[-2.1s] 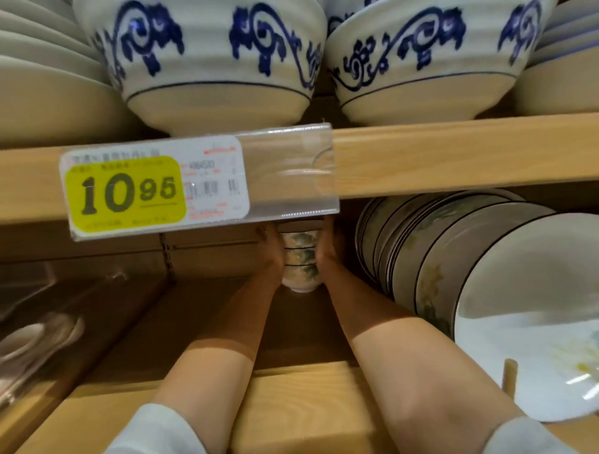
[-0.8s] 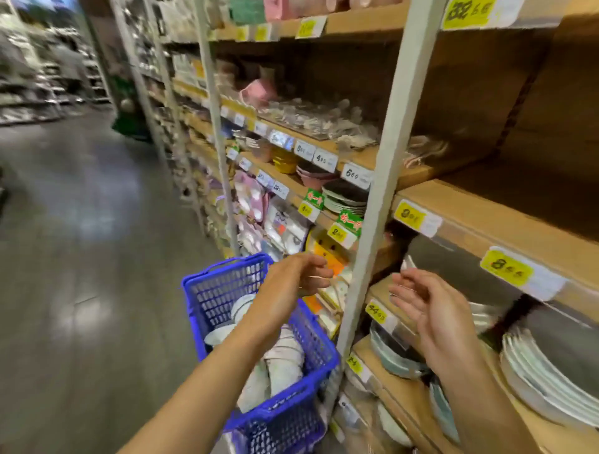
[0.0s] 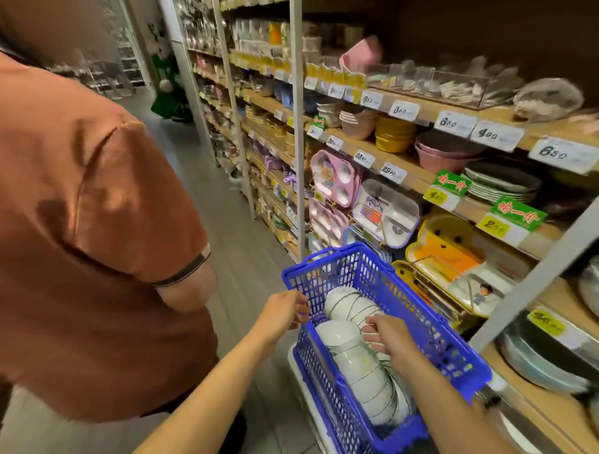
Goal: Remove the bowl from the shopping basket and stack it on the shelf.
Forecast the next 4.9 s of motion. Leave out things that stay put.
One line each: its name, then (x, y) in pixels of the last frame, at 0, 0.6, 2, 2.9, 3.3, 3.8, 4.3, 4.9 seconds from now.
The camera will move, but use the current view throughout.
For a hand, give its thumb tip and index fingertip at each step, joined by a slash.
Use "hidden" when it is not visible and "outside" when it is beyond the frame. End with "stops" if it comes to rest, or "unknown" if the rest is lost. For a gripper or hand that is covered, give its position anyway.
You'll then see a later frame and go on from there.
white floral bowl with dark rim: (339, 337) (339, 337) (348, 301) (538, 287) outside outside outside outside
left hand: (296, 298)/(309, 303) (334, 284)/(335, 289) (337, 286)/(349, 294) (517, 254)/(533, 242) outside outside outside outside
right hand: (370, 323)/(367, 323) (362, 323)/(359, 331) (374, 302)/(377, 296) outside outside unknown

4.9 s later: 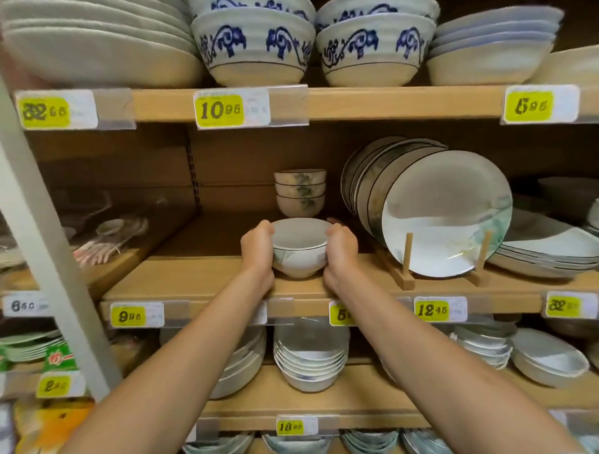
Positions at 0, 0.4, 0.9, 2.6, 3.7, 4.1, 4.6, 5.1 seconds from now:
white floral bowl with dark rim: (299, 247) (298, 248) (298, 248) (303, 162) (306, 167) (300, 166) stops
left hand: (275, 232)/(279, 230) (272, 236)/(267, 229) (270, 234)/(280, 230) (280, 135)/(288, 140) (274, 153)/(277, 154) (265, 148)/(266, 150) unknown
right hand: (327, 233)/(322, 223) (324, 232)/(319, 229) (327, 226)/(329, 227) (337, 140)/(333, 148) (335, 145)/(325, 160) (331, 145)/(327, 157) (315, 181)/(310, 181) (185, 296)/(161, 298)

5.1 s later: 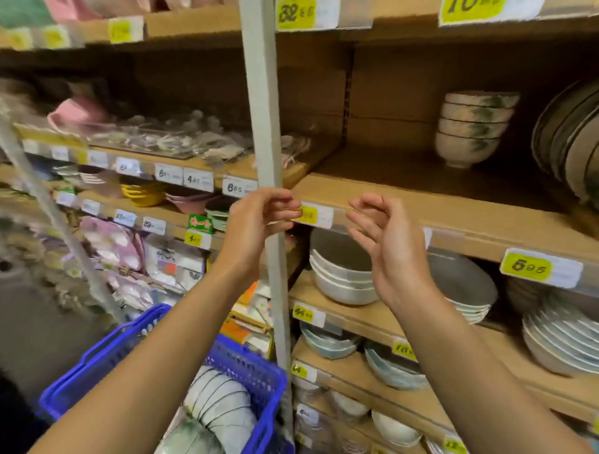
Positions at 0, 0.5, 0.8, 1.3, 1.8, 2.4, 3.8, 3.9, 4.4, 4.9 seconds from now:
white floral bowl with dark rim: (184, 440) (184, 440) (184, 440) (184, 440) outside (170, 439) (222, 316) (240, 332) (399, 428) (524, 340)
left hand: (271, 195)/(292, 197) (57, 341)/(73, 345) (80, 351)/(92, 358) (140, 352)/(143, 358) (150, 431)/(153, 435) (141, 421)/(148, 428) (184, 268)/(191, 271) (196, 280)/(202, 284) (328, 364)/(371, 364) (474, 279)/(499, 281)
right hand: (381, 200)/(360, 197) (175, 343)/(158, 353) (178, 366)/(169, 369) (181, 393)/(178, 402) (179, 420)/(189, 407) (187, 397)/(194, 392) (208, 302)/(211, 285) (228, 323)/(249, 304) outside/(463, 419) outside

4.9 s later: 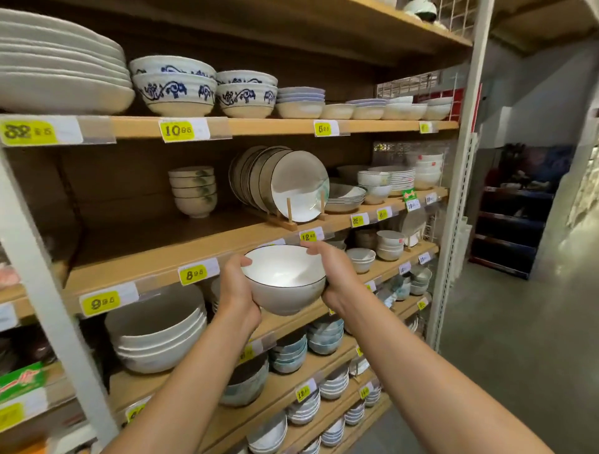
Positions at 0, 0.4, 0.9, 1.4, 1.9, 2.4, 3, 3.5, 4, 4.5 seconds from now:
white floral bowl with dark rim: (285, 278) (250, 230) (219, 222) (218, 224) (216, 224) (217, 224) (207, 183) (193, 159) (191, 165) (191, 168)
left hand: (254, 260)/(262, 256) (223, 218)/(229, 215) (195, 217)/(202, 212) (195, 219)/(203, 217) (205, 225)/(199, 221) (192, 219)/(191, 219) (183, 172)/(192, 172) (170, 151)/(183, 146) (172, 155)/(188, 161) (174, 163)/(187, 165)
right hand: (308, 255)/(297, 244) (268, 214)/(259, 205) (234, 208)/(226, 202) (232, 213)/(227, 208) (231, 211)/(229, 210) (233, 213)/(230, 210) (220, 172)/(218, 174) (207, 134)/(204, 136) (205, 149)/(200, 154) (205, 151)/(203, 155)

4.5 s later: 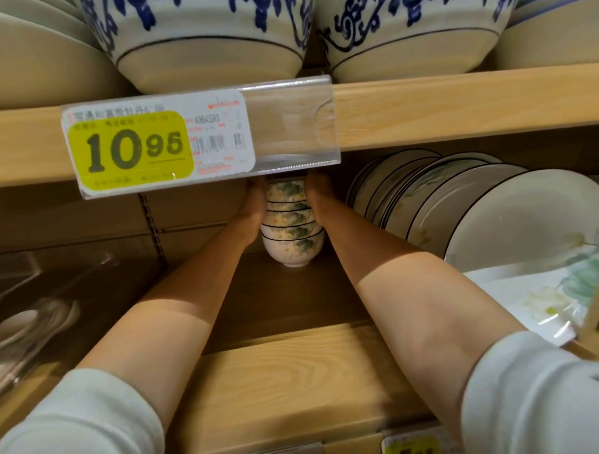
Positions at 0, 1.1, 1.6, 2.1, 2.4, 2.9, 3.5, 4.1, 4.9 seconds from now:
left hand: (262, 183)/(279, 188) (268, 176)/(282, 184) (269, 174)/(277, 183) (237, 201)/(247, 203) (217, 254)/(228, 250) outside unknown
right hand: (310, 162)/(309, 167) (307, 161)/(303, 172) (306, 164)/(302, 175) (328, 176)/(317, 179) (341, 262)/(317, 252) outside unknown

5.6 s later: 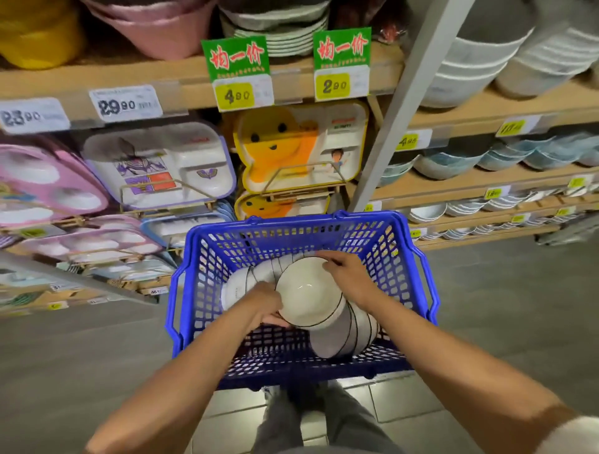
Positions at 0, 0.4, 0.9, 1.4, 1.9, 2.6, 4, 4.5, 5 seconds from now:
white floral bowl with dark rim: (310, 292) (317, 220) (404, 144) outside outside outside outside outside outside
left hand: (280, 307)/(289, 293) (276, 243)/(286, 229) (346, 124)/(352, 127) outside outside outside outside outside outside
right hand: (324, 264)/(313, 253) (340, 213)/(353, 176) (445, 157)/(461, 102) outside outside outside outside outside outside

